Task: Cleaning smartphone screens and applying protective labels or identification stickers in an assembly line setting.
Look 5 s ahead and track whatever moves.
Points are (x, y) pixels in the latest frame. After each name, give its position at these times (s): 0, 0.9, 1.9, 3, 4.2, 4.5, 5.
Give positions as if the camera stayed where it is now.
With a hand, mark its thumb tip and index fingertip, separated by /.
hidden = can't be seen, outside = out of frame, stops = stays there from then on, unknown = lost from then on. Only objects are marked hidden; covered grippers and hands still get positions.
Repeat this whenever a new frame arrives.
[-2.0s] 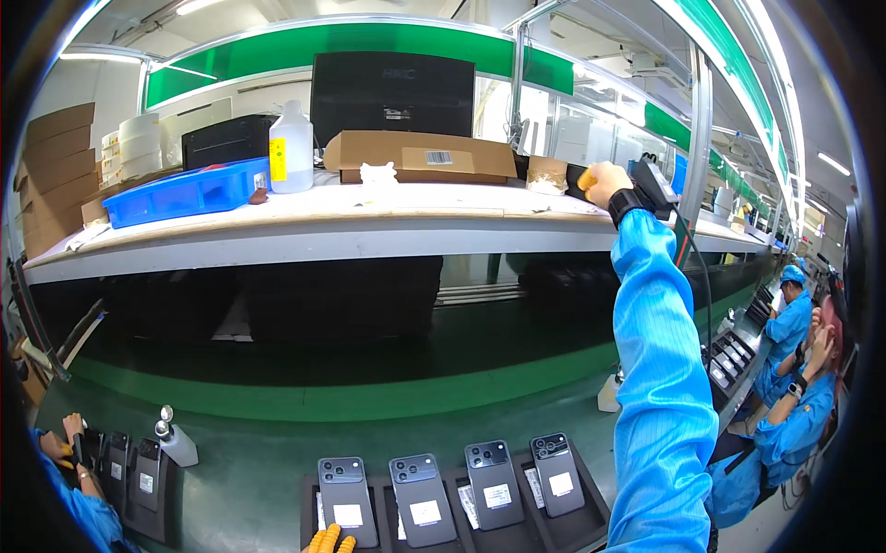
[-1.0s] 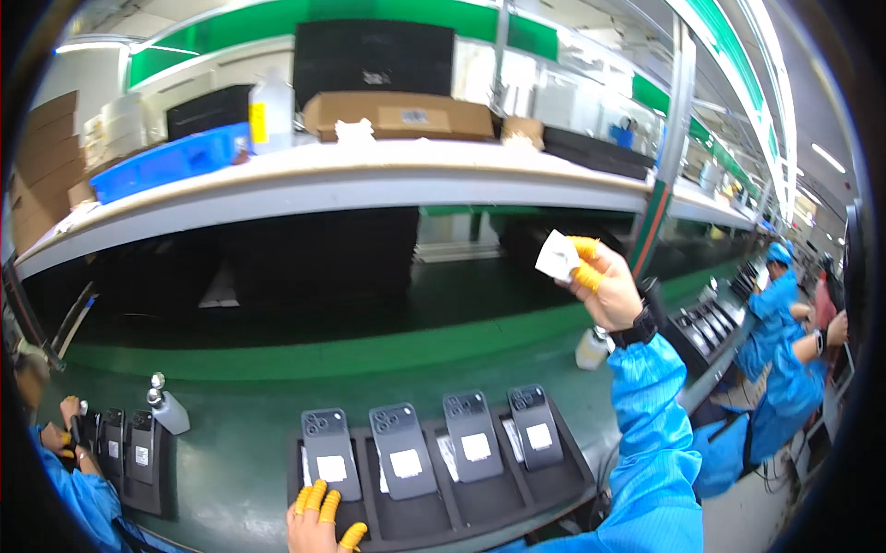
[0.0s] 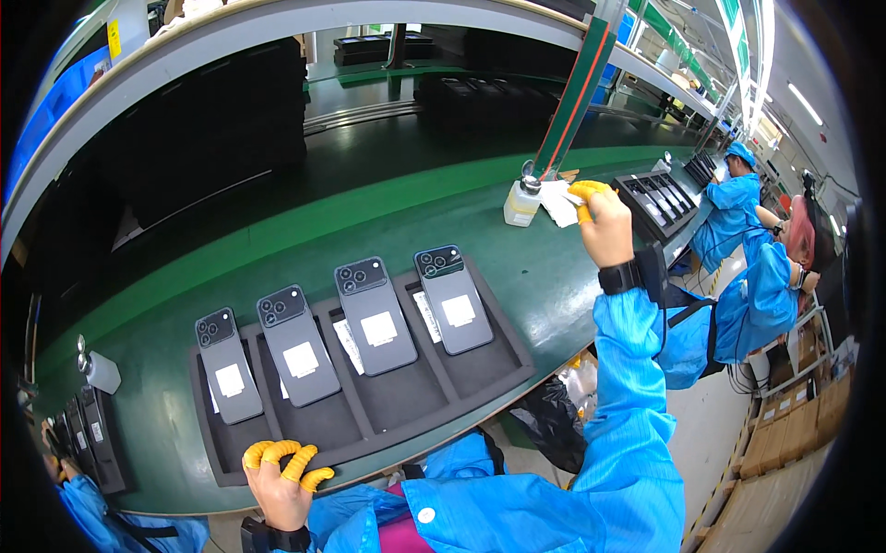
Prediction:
small white cleaning wipe: (572, 198) (532, 191) (426, 288) (426, 286) (434, 291) (434, 298) (428, 289)
left hand: (328, 479)/(307, 451) (267, 296)/(256, 229) unknown
right hand: (581, 208)/(574, 192) (544, 197)/(532, 189) (458, 309)/(433, 285) (454, 317)/(430, 295) (454, 317)/(434, 293) (458, 324)/(432, 301) (455, 317)/(430, 294)

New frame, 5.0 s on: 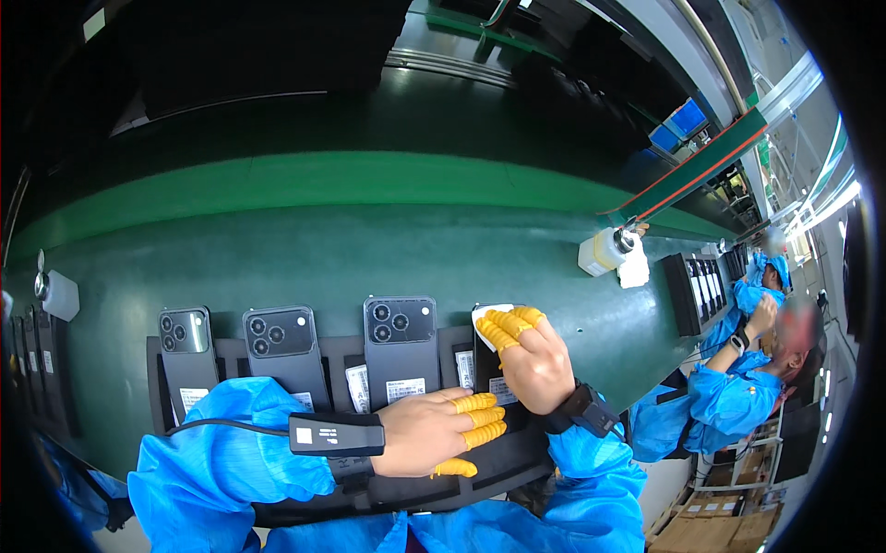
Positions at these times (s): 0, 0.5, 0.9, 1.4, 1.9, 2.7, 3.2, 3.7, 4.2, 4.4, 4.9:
small white cleaning wipe: (486, 318) (491, 327) (491, 341) (495, 347) (497, 348) (510, 344) (502, 322) (501, 324) (538, 300) (481, 305) (496, 314)
right hand: (504, 360)/(489, 327) (507, 360)/(493, 329) (503, 378)/(493, 350) (507, 382)/(495, 351) (518, 375)/(501, 345) (529, 374)/(513, 348) (527, 345)/(515, 324) (521, 355)/(506, 329) (550, 319)/(542, 301) (506, 333)/(491, 308) (521, 334)/(507, 313)

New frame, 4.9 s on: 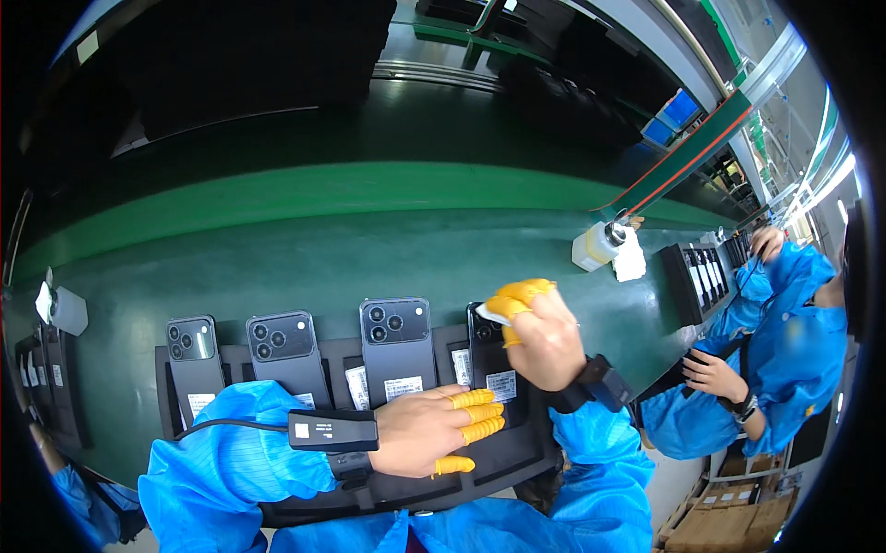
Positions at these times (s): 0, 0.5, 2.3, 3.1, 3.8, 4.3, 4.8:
small white cleaning wipe: (489, 311) (525, 310) (518, 298) (470, 307) (542, 309) (481, 329) (531, 288)
right hand: (515, 330)/(499, 309) (550, 327)/(535, 306) (531, 320)/(518, 302) (493, 334)/(481, 311) (555, 325)/(543, 304) (503, 352)/(489, 327) (550, 308)/(538, 291)

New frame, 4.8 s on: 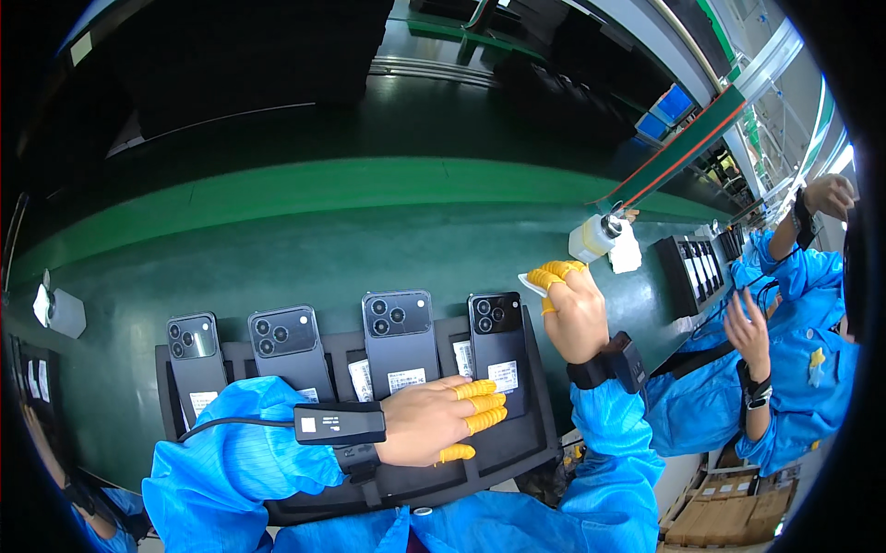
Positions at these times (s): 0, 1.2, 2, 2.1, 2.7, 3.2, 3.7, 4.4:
small white cleaning wipe: (532, 282) (492, 313) (488, 333) (487, 331) (489, 319) (507, 321) (485, 333) (553, 305)
right hand: (551, 302)/(539, 285) (515, 335)/(500, 315) (524, 356)/(508, 337) (515, 358)/(498, 342) (512, 341)/(501, 324) (530, 343)/(512, 323) (511, 361)/(493, 342) (564, 322)/(555, 308)

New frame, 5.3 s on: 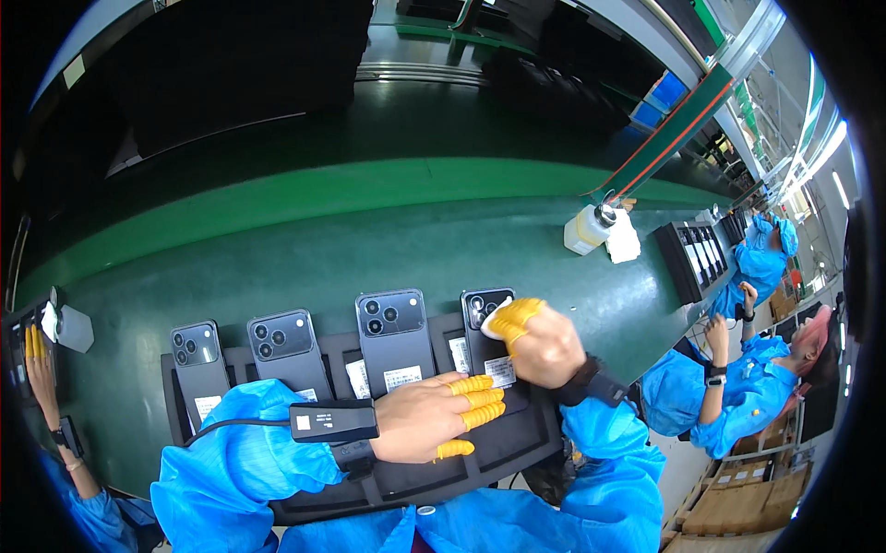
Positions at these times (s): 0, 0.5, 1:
small white cleaning wipe: (493, 322) (485, 291) (482, 295)
right hand: (523, 336)/(509, 325) (513, 317)/(502, 305) (509, 320)/(494, 299)

